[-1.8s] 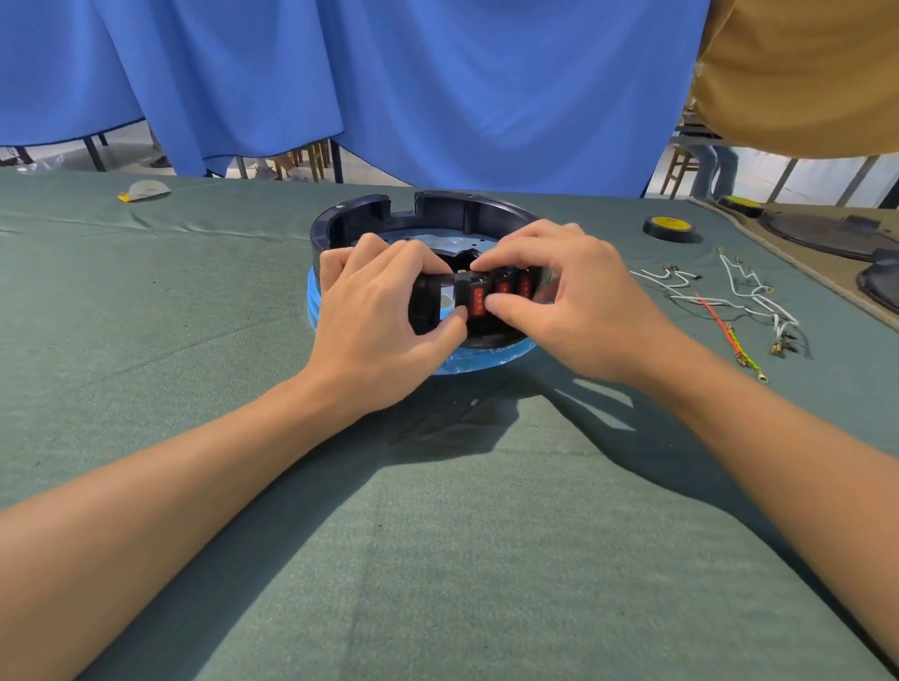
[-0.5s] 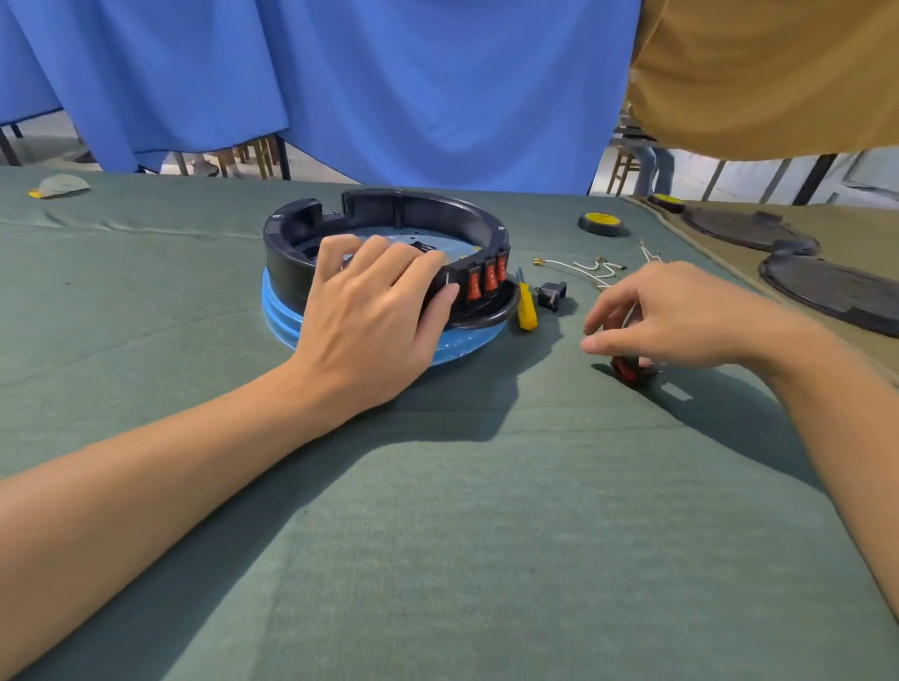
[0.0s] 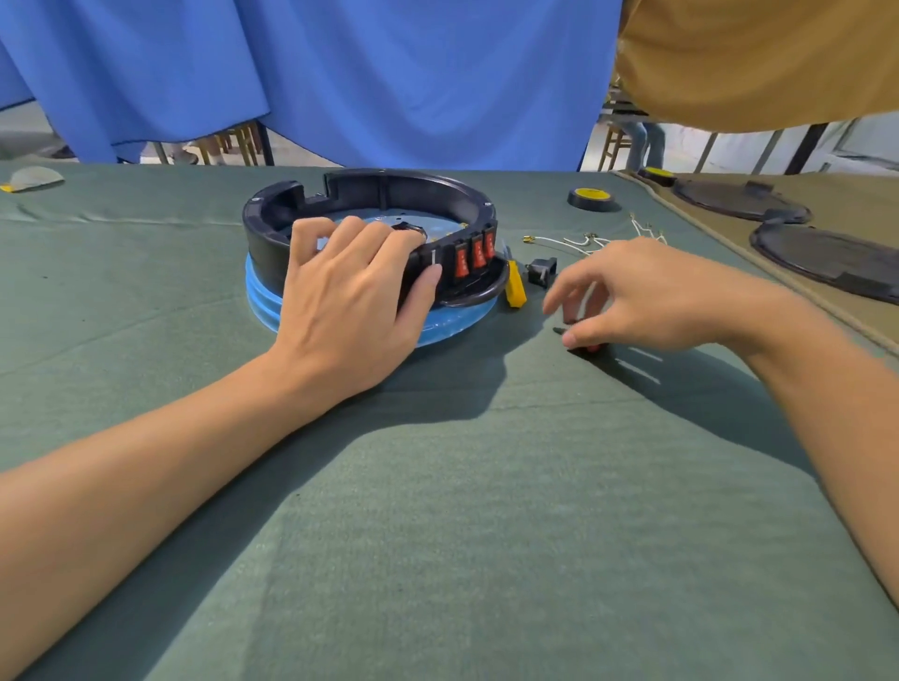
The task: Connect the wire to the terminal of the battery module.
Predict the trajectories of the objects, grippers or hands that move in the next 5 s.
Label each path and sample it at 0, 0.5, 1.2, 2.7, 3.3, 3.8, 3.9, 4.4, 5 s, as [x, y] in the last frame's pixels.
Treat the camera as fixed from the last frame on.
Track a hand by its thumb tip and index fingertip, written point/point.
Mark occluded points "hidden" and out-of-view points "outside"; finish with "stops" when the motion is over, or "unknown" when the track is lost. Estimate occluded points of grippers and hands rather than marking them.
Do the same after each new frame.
red and black rocker switch: [587, 334] [558, 319] [456, 273] [445, 272] [438, 282] [431, 285] [430, 283] stops
left hand: [427, 254]/[405, 244] [416, 269]/[394, 246] [415, 268]/[395, 253] [421, 273]/[402, 254] [414, 255]/[392, 254] [422, 253]/[388, 262] [420, 251]/[386, 263] [418, 260]/[385, 266] [420, 287]/[389, 239]
right hand: [557, 338]/[541, 316] [546, 293]/[525, 296] [442, 280]/[441, 257] [440, 276]/[462, 268] [445, 284]/[436, 259] [437, 254]/[432, 244] [440, 247]/[433, 230] [430, 254]/[414, 247] [435, 294]/[414, 248]

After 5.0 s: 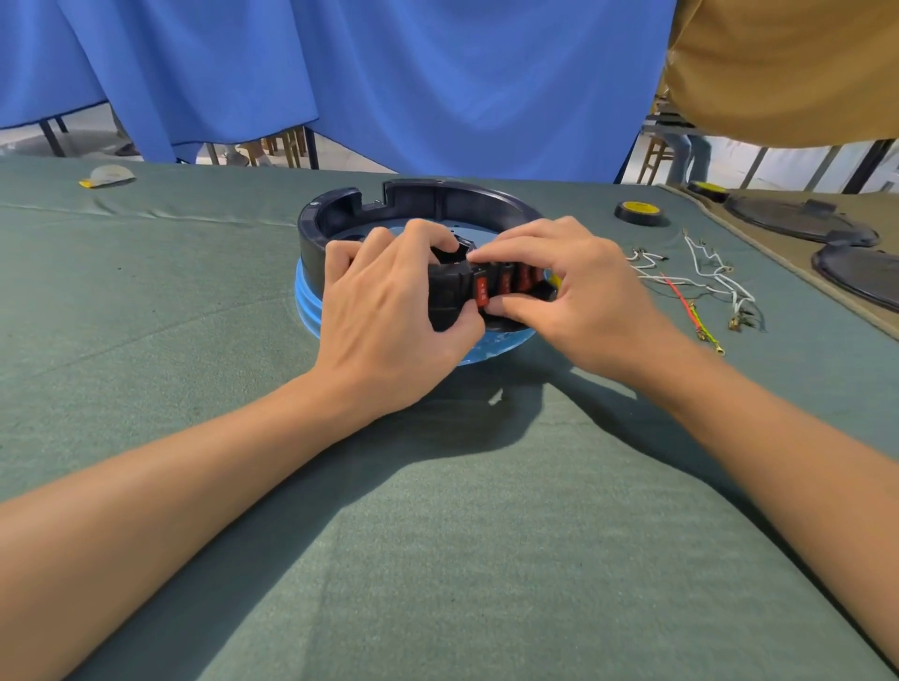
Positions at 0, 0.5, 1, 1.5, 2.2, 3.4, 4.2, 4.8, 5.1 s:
round black and blue appliance base: [421, 271] [427, 268] [428, 271] [426, 274] [408, 263] [393, 264] [377, 265] stops
red and black rocker switch: [480, 288] [486, 279] [487, 281] [482, 301] hidden [291, 262] hidden hidden hidden
black power socket: hidden hidden hidden [589, 286] [587, 257] [571, 256] [575, 250] [553, 242] [540, 251]
left hand: [475, 295]/[446, 247] [478, 270]/[447, 272] [476, 267]/[441, 281] [480, 267]/[438, 281] [508, 257]/[463, 245] [502, 262]/[458, 276] [522, 235]/[474, 252] [433, 249]/[394, 273] [490, 258]/[451, 271]
right hand: [487, 303]/[470, 256] [489, 290]/[472, 253] [485, 289]/[467, 258] [618, 265]/[595, 245] [577, 265]/[587, 250] [559, 269]/[565, 229] [549, 268]/[564, 229] [531, 262]/[553, 166] [517, 275]/[542, 169]

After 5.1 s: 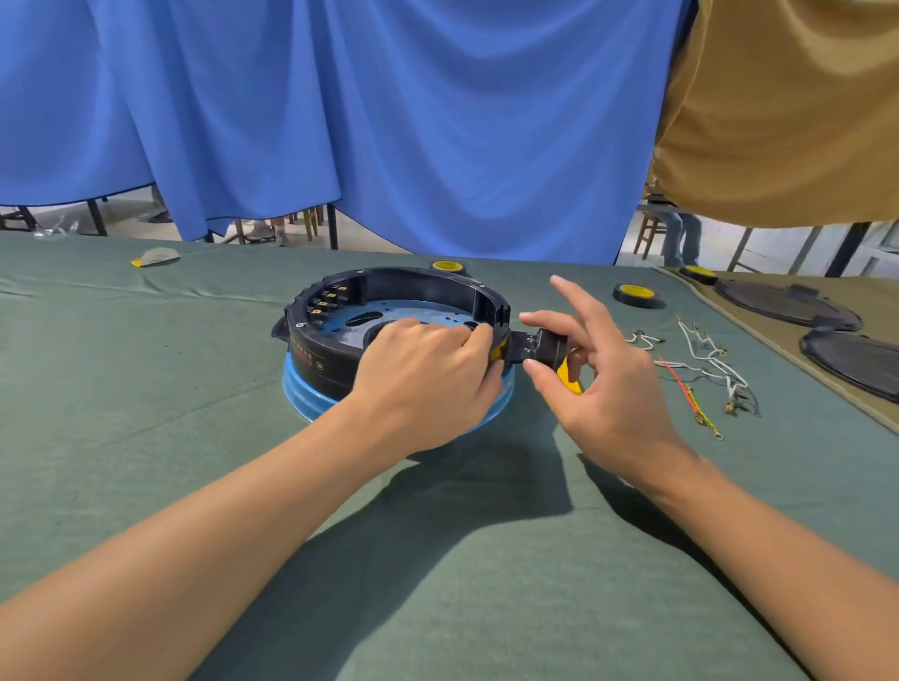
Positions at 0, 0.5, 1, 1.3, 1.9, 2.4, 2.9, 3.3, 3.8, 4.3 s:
black power socket: [548, 348] [542, 346] [509, 310] [499, 324] [498, 331] [492, 343] [493, 346] [495, 348] hidden hidden
white wire with brass terminals: [712, 358] [712, 358] [712, 358] [712, 358] [712, 358] [712, 358] [712, 358] [712, 358] [704, 347] [699, 340]
left hand: [503, 350]/[467, 359] [464, 346]/[429, 374] [513, 293]/[514, 312] [500, 304]/[505, 317] [504, 312]/[502, 320] [504, 330]/[498, 342] [500, 335]/[492, 344] [494, 332]/[495, 338] [538, 371]/[528, 323] [536, 373]/[517, 329]
right hand: [527, 365]/[548, 279] [521, 359]/[524, 322] [484, 315]/[498, 296] [508, 310]/[505, 307] [506, 313]/[501, 311] [504, 333]/[497, 331] [503, 338]/[488, 329] [496, 341]/[487, 322] [648, 336]/[630, 338] [696, 380]/[678, 374]

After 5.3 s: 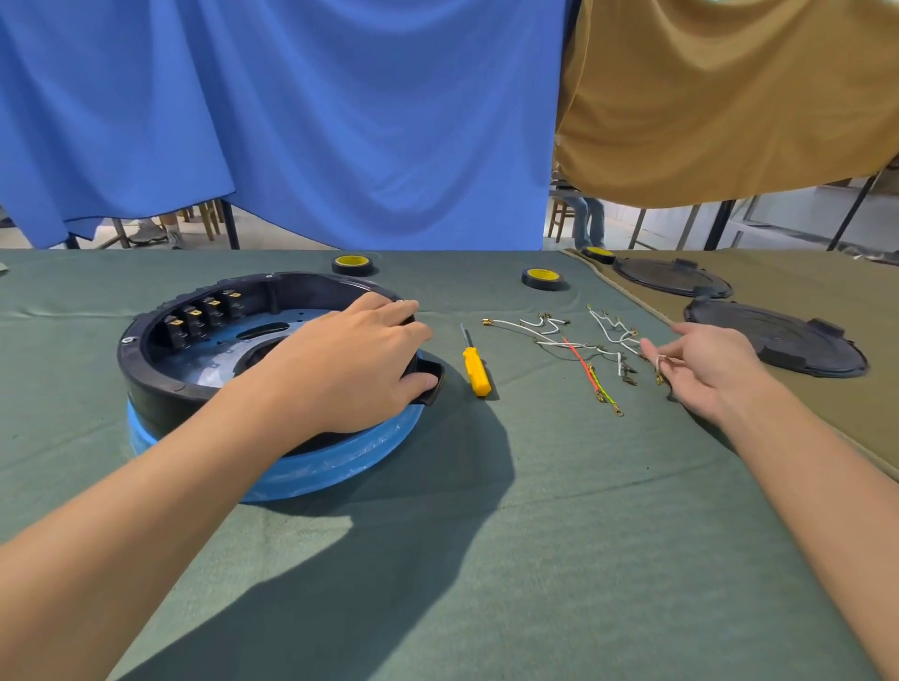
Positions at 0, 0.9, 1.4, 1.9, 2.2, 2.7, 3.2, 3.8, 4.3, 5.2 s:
round black and blue appliance base: [274, 383] [274, 383] [274, 383] [274, 383] [274, 383] [274, 383] [274, 383] [274, 383] [284, 387] [304, 413]
black power socket: hidden hidden [389, 349] [389, 349] [389, 349] [389, 349] [389, 349] [389, 349] [389, 349] [422, 367]
white wire with brass terminals: [628, 341] [415, 292] [382, 311] [370, 316] [326, 236] [107, 100] [130, 165] [186, 232] [158, 291] [267, 321]
left hand: [440, 366]/[430, 325] [405, 267]/[414, 290] [383, 281]/[380, 280] [353, 245]/[353, 247] [323, 200]/[327, 206] [238, 139]/[242, 151] [217, 176]/[261, 207] [176, 139]/[246, 219] [196, 299]/[204, 285] [232, 288]/[211, 308]
right hand: [658, 357]/[662, 325] [500, 322]/[491, 257] [464, 355]/[446, 327] [455, 366]/[424, 334] [438, 269]/[418, 217] [256, 155]/[241, 133] [262, 220]/[240, 206] [255, 196]/[258, 221] [242, 278]/[236, 292] [257, 292]/[266, 307]

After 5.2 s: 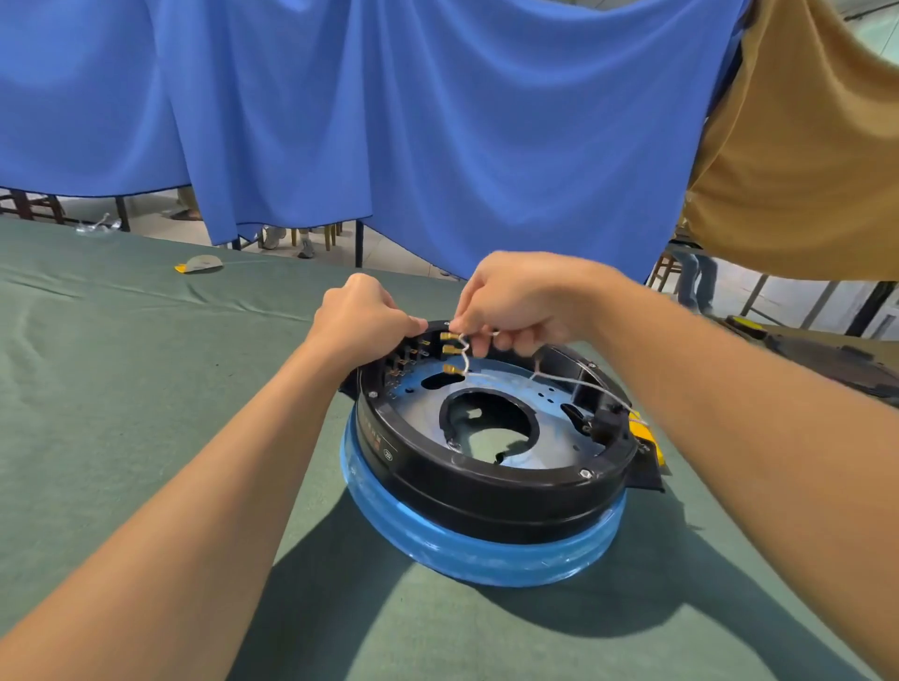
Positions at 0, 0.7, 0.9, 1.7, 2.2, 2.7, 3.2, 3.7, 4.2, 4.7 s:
white wire with brass terminals: [527, 371] [491, 327] [484, 399] [475, 417] [473, 420] [474, 420] [473, 418] [474, 413] [470, 417] [486, 419]
right hand: [458, 327]/[460, 341] [483, 289]/[462, 284] [463, 352]/[457, 362] [440, 362]/[434, 372] [443, 363]/[435, 362] [440, 365]/[434, 368] [440, 361]/[434, 362] [443, 360]/[427, 363] [410, 371]/[404, 374] [420, 374]/[413, 375]

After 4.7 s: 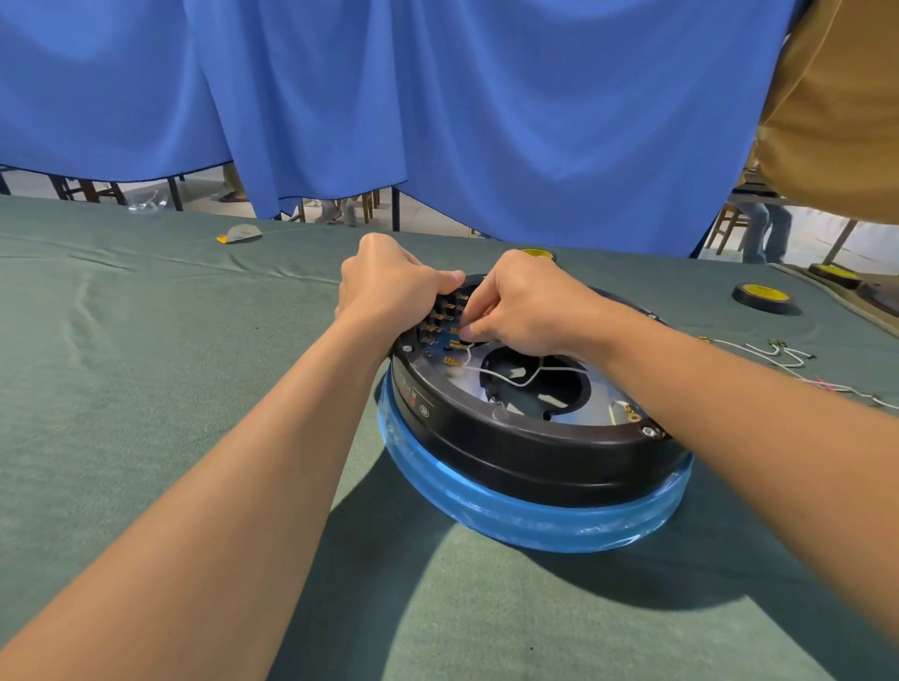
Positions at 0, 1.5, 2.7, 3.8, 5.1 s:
white wire with brass terminals: [531, 378] [524, 375] [515, 376] [514, 379] [505, 382]
right hand: [459, 330]/[451, 332] [465, 326]/[456, 337] [440, 342]/[442, 349] [451, 352]/[445, 311] [432, 365]/[435, 364]

